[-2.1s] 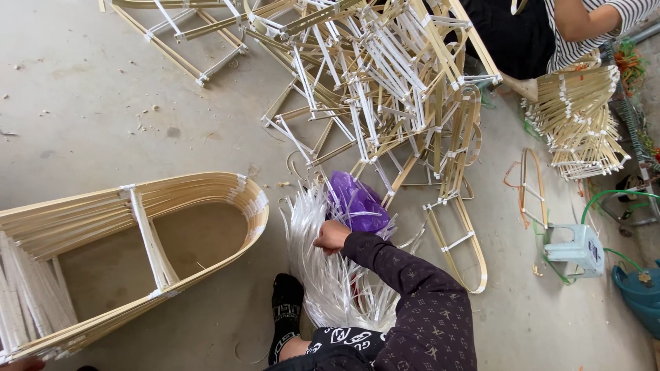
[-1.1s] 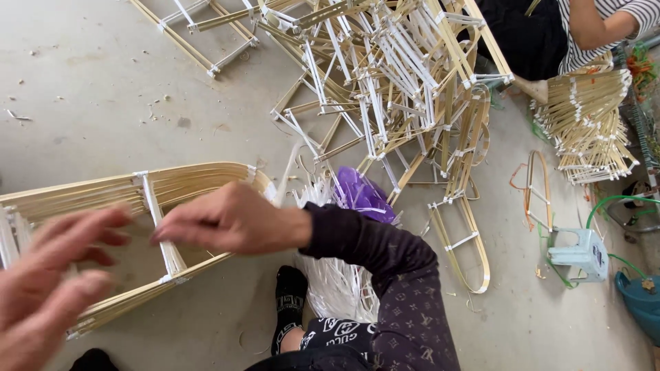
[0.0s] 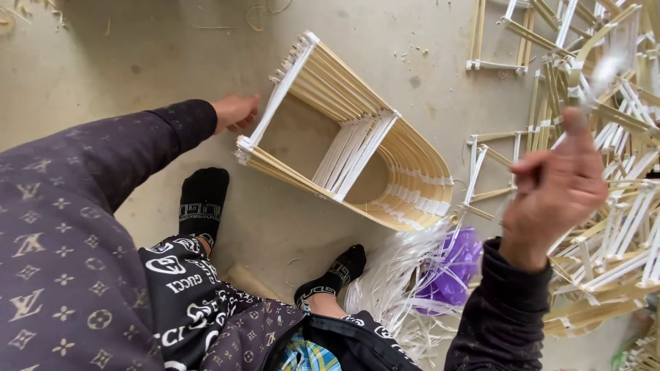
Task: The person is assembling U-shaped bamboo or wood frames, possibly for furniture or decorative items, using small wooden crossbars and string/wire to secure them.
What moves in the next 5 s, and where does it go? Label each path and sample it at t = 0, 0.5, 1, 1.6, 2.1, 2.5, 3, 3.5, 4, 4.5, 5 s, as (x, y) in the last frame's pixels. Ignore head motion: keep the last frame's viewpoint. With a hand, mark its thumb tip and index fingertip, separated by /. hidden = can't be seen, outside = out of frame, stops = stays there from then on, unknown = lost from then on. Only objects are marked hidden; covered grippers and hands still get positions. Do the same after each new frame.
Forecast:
stack of U-shaped bamboo frames: (345, 149) (328, 147) (354, 158) (362, 162) (371, 171) stops
white plastic tying strip: (603, 77) (323, 95) (311, 132) hidden hidden hidden (275, 124) (262, 117) (271, 116) (320, 149) (311, 140)
left hand: (255, 95)/(254, 115) (261, 107)/(263, 129) (274, 125)/(277, 152) (277, 148)/(280, 155) (277, 151)/(276, 156) (277, 143)/(276, 147) (277, 135)/(279, 136) (278, 122)/(286, 126) (280, 128)/(286, 126) (284, 134)/(286, 131) (305, 137)/(310, 132)
right hand: (581, 148)/(584, 120) (336, 139)/(329, 130) (308, 146)/(311, 145) (285, 158)/(290, 164) (306, 155)/(300, 148) (314, 154)/(311, 147) (300, 159)/(297, 154) (298, 147)/(296, 139) (303, 141)/(305, 131) (353, 145)/(360, 144) (317, 150)/(316, 141)

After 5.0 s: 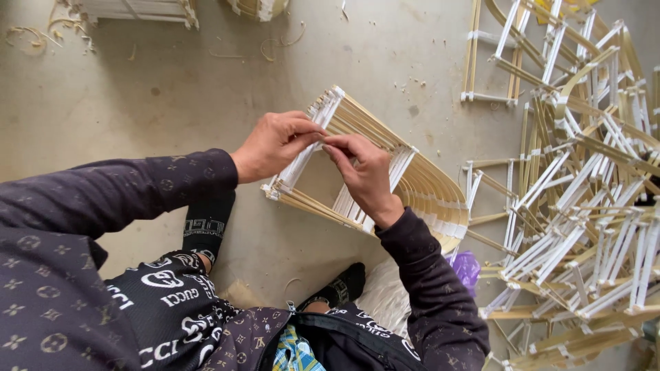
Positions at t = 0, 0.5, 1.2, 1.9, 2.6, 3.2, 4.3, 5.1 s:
white plastic tying strip: (323, 140) (338, 155) (342, 160) (329, 146) (318, 151) (329, 118) (311, 138) (323, 133)
left hand: (318, 137)/(322, 134) (334, 160)/(340, 158) (331, 167)/(341, 164) (309, 150)/(318, 145) (305, 124)/(303, 138) (331, 119)/(329, 128) (294, 190)/(296, 189) (310, 125)/(312, 129)
right hand: (328, 149)/(328, 141) (340, 154)/(342, 149) (338, 159)/(334, 155) (352, 143)/(348, 148) (361, 147)/(363, 161) (335, 136)/(334, 124) (321, 136)/(319, 134) (344, 127)/(333, 133)

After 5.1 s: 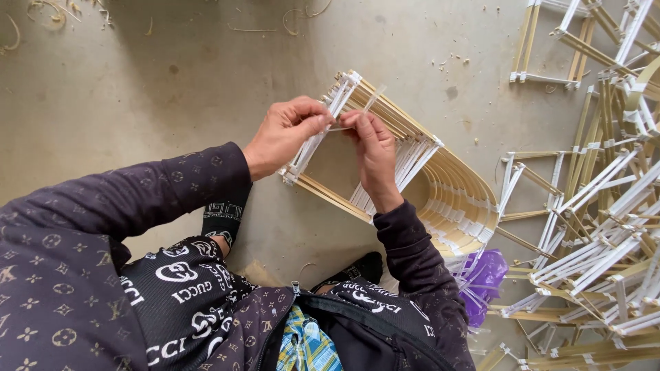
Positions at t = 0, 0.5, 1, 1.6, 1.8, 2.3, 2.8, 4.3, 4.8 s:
white plastic tying strip: (338, 126) (323, 148) (326, 147) (346, 135) (335, 143) (331, 139) (332, 148) (318, 153) (318, 150)
left hand: (324, 117)/(327, 121) (315, 124)/(310, 134) (318, 118)/(315, 129) (338, 137)/(338, 140) (335, 147)/(337, 140) (328, 142)/(329, 134) (329, 146)/(333, 142) (316, 161)/(311, 151) (311, 150)/(305, 142)
right hand: (363, 119)/(350, 126) (365, 134)/(365, 152) (370, 133)/(367, 149) (333, 143)/(331, 139) (332, 145)/(332, 143) (338, 145)/(337, 138) (322, 168)/(322, 159) (333, 147)/(324, 142) (333, 148)/(328, 142)

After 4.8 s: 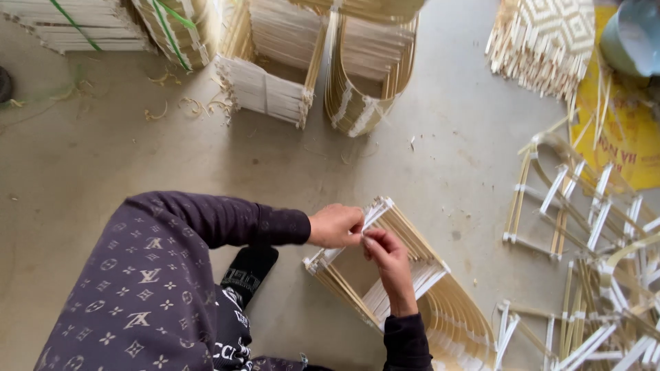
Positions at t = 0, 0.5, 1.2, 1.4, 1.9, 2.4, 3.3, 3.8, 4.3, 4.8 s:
stack of U-shaped bamboo frames: (404, 291) (404, 291) (432, 269) (422, 259) (373, 223) (401, 238) (402, 248) (402, 250) (405, 249) (415, 263)
white plastic tying strip: (362, 235) (409, 210) (407, 212) (400, 202) (329, 174) (391, 208) (382, 212) (376, 212) (372, 208) hidden
left hand: (358, 233)/(354, 227) (384, 222)/(377, 206) (396, 215)/(394, 204) (383, 212)/(390, 196) (333, 181)/(338, 168) (424, 336)/(429, 298) (410, 320)/(420, 307) (407, 313)/(416, 306) (413, 318)/(410, 309) (410, 331)/(409, 319)
right hand: (372, 237)/(370, 232) (415, 212)/(418, 210) (408, 214)/(407, 212) (432, 211)/(436, 203) (515, 352)/(521, 341) (402, 316)/(456, 293) (393, 315)/(446, 288) (389, 306)/(439, 285) (382, 310)/(430, 292) (396, 325)/(434, 311)

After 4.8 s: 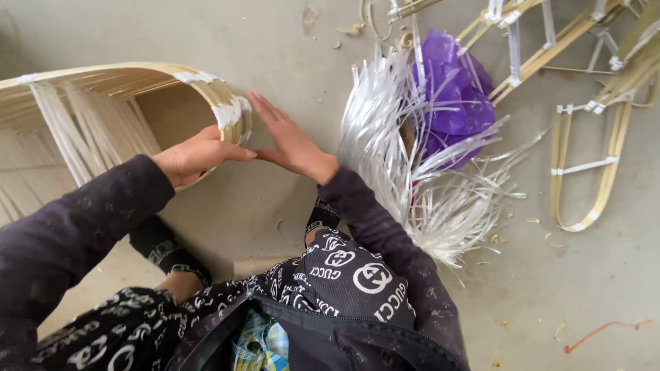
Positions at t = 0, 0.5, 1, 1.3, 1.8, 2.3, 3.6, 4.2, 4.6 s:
stack of U-shaped bamboo frames: (93, 139) (110, 143) (47, 161) stops
white plastic tying strip: hidden (434, 106) (435, 102) (433, 112) (245, 73) (204, 118) (261, 156) (241, 145) (232, 146)
left hand: (249, 158)/(256, 135) (255, 171)/(248, 128) (157, 117)/(159, 107) (147, 113)/(152, 101) (255, 116)/(251, 91) (180, 109)/(202, 100) (203, 157)/(207, 154) (176, 216)/(183, 212) (194, 184)/(203, 179)
right hand: (255, 155)/(257, 95) (442, 94)/(447, 93) (457, 65)/(467, 65) (459, 37)/(461, 47) (204, 36)/(227, 35) (207, 110)/(204, 98) (239, 143)/(233, 139) (234, 148)/(225, 134) (233, 154)/(221, 139)

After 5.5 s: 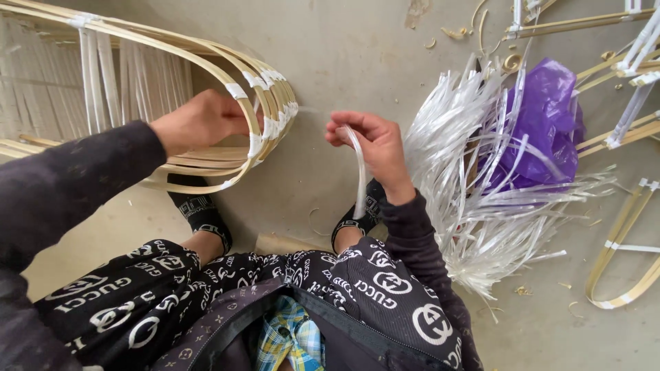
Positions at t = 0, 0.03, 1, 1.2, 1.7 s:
white plastic tying strip: (325, 116) (322, 117) (281, 151) (284, 134) (287, 158)
left hand: (247, 126)/(255, 124) (241, 125)/(250, 122) (278, 156)/(294, 144) (283, 151)/(290, 144) (277, 160)/(292, 152)
right hand: (342, 128)/(334, 112) (341, 128)/(334, 114) (280, 151)/(272, 141) (291, 138)/(289, 123) (295, 148)/(292, 136)

